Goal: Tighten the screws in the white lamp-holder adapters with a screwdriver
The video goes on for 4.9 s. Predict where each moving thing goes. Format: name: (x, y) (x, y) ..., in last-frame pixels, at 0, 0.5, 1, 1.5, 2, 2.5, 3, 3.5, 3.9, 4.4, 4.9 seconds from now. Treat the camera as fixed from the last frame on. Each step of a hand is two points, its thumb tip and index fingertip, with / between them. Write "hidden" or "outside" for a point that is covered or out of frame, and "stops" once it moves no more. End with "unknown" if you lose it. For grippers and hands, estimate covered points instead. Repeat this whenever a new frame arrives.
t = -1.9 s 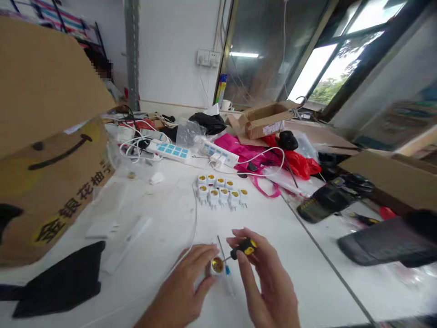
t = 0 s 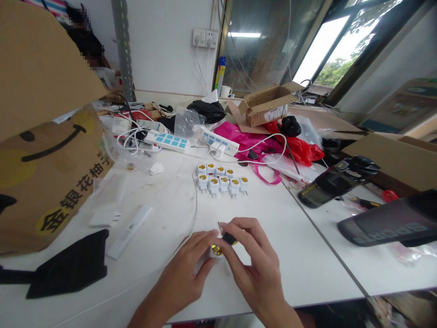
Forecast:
black and yellow screwdriver: (227, 240) (226, 235) (225, 231) (229, 234) (226, 233) (220, 232) (227, 232) (226, 234) (230, 233) (227, 231) (231, 232)
right hand: (225, 241)/(220, 227) (225, 238)/(222, 221) (226, 238)/(218, 217) (218, 232)/(219, 207) (223, 238)/(217, 222) (226, 241)/(213, 219) (226, 237)/(225, 224) (229, 235)/(228, 220) (234, 233)/(229, 221) (232, 236)/(230, 210) (234, 240)/(231, 219)

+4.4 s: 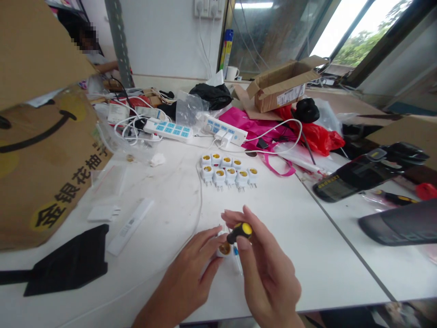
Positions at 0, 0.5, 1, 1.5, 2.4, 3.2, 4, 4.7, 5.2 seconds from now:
black and yellow screwdriver: (238, 234) (242, 234) (247, 231) (303, 234) (263, 242) (263, 235) (249, 243) (246, 241) (243, 238)
left hand: (217, 257)/(229, 238) (218, 257)/(227, 240) (219, 256)/(229, 240) (222, 258)/(232, 248) (219, 237)/(230, 237) (207, 232)/(212, 229) (215, 241)/(219, 228) (225, 251)/(227, 239) (225, 251)/(227, 239)
right hand: (243, 239)/(242, 211) (245, 244)/(242, 220) (247, 244)/(247, 216) (321, 236)/(336, 240) (282, 241)/(286, 238) (279, 237)/(291, 232) (248, 251)/(258, 231) (248, 250)/(246, 223) (245, 243)/(246, 207)

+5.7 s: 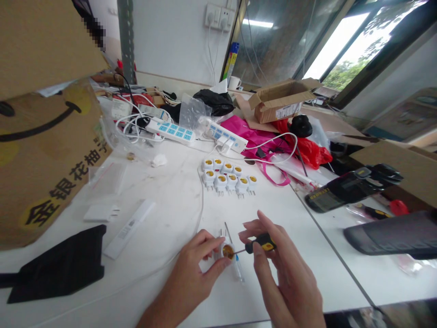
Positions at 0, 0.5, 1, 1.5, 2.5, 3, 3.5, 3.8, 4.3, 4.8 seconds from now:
black and yellow screwdriver: (255, 245) (253, 246) (250, 243) (250, 246) (254, 247) (258, 248) (269, 263) (276, 272) (277, 270) (276, 265)
left hand: (228, 258)/(230, 246) (229, 258)/(230, 244) (228, 258)/(230, 245) (228, 258)/(230, 245) (228, 258)/(230, 245) (228, 258)/(230, 246) (218, 251)/(230, 238) (222, 251)/(226, 252) (220, 257)/(224, 256) (223, 260)/(223, 256)
right hand: (258, 249)/(259, 214) (256, 253)/(254, 220) (254, 249)/(255, 220) (249, 252)/(250, 232) (254, 247)/(253, 226) (257, 248)/(256, 229) (268, 262)/(270, 245) (279, 269)/(287, 257) (285, 264)/(291, 254) (290, 259)/(290, 250)

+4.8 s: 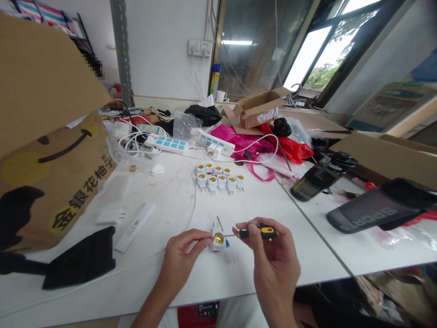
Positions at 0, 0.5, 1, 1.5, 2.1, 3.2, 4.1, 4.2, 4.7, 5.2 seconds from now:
black and yellow screwdriver: (246, 233) (246, 232) (250, 231) (246, 231) (242, 231) (226, 235) (224, 231) (223, 231) (228, 232) (271, 232)
left hand: (211, 240)/(211, 238) (211, 239)/(211, 236) (214, 242)/(213, 232) (217, 247)/(220, 231) (217, 246)/(221, 232) (217, 243)/(222, 237) (215, 246)/(222, 238) (217, 246)/(222, 241) (216, 245)/(221, 236) (217, 248)/(225, 241)
right hand: (253, 225)/(257, 222) (253, 223)/(257, 220) (253, 225)/(261, 219) (245, 226)/(250, 219) (240, 228)/(244, 220) (231, 241)/(224, 224) (234, 243)/(220, 214) (235, 241)/(220, 216) (231, 236)/(227, 215) (276, 234)/(288, 227)

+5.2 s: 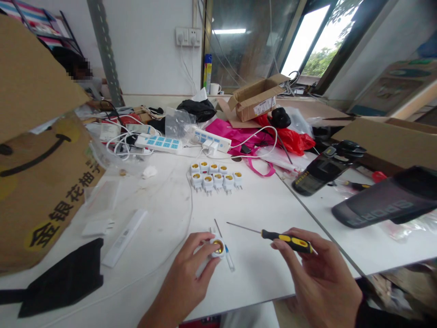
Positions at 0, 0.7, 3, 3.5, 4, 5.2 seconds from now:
white lamp-holder adapter: (217, 248) (217, 237) (199, 231) (197, 235) (205, 233) (212, 223)
black and yellow screwdriver: (272, 236) (258, 228) stops
left hand: (214, 256)/(221, 248) (216, 246)/(220, 247) (189, 209)/(188, 214) (187, 210)/(187, 211) unknown
right hand: (277, 240)/(291, 231) (255, 236)/(255, 226) unknown

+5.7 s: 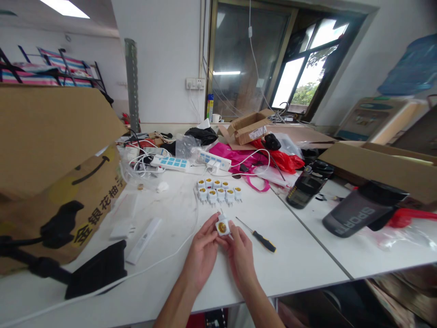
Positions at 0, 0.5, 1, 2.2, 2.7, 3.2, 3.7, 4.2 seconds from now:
white lamp-holder adapter: (223, 227) (216, 227) (216, 225) (217, 227) (218, 227) (218, 229) (217, 230) (213, 231)
left hand: (219, 230)/(218, 215) (218, 229)/(217, 220) (219, 228)/(218, 219) (217, 227)/(217, 220) (220, 229)/(220, 222) (221, 230)/(220, 222) (214, 226)/(217, 226) (214, 226)/(213, 223)
right hand: (231, 222)/(226, 231) (217, 229)/(219, 226) (218, 228)/(219, 224) (218, 229)/(219, 227) (219, 227)/(220, 230) (219, 230)/(219, 230) (233, 244)/(234, 237) (238, 248)/(237, 252)

